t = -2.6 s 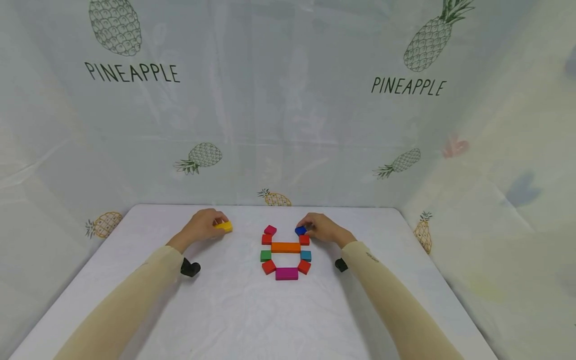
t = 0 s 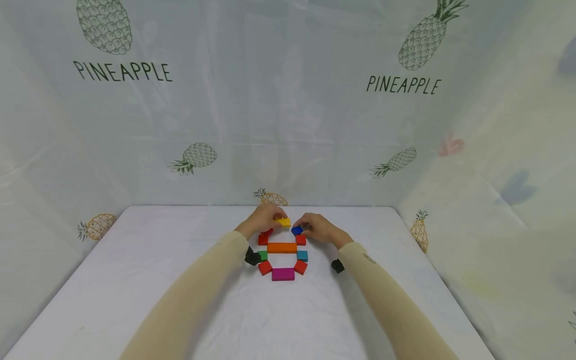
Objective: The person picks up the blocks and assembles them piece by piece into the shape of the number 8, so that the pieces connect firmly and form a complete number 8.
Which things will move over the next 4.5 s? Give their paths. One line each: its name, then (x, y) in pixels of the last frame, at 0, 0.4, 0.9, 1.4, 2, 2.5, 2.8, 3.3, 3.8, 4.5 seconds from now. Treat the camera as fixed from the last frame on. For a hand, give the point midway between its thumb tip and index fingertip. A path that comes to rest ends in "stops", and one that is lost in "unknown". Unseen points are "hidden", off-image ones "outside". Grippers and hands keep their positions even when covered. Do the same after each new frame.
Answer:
left hand: (285, 224) (287, 226) (286, 228) (286, 229) (286, 228) (287, 228) (286, 228) (286, 228) (286, 228) (273, 223)

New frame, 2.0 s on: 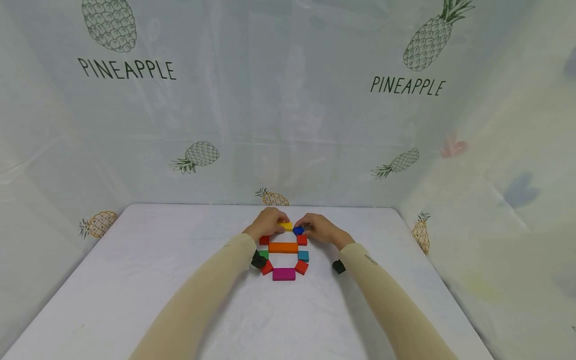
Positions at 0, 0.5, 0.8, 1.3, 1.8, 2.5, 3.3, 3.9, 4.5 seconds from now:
left hand: (288, 228) (288, 228) (288, 228) (288, 228) (288, 228) (274, 223) (237, 217) (203, 229) (197, 236)
right hand: (300, 233) (300, 233) (299, 232) (299, 232) (299, 233) (303, 232) (316, 232) (306, 232) (304, 233)

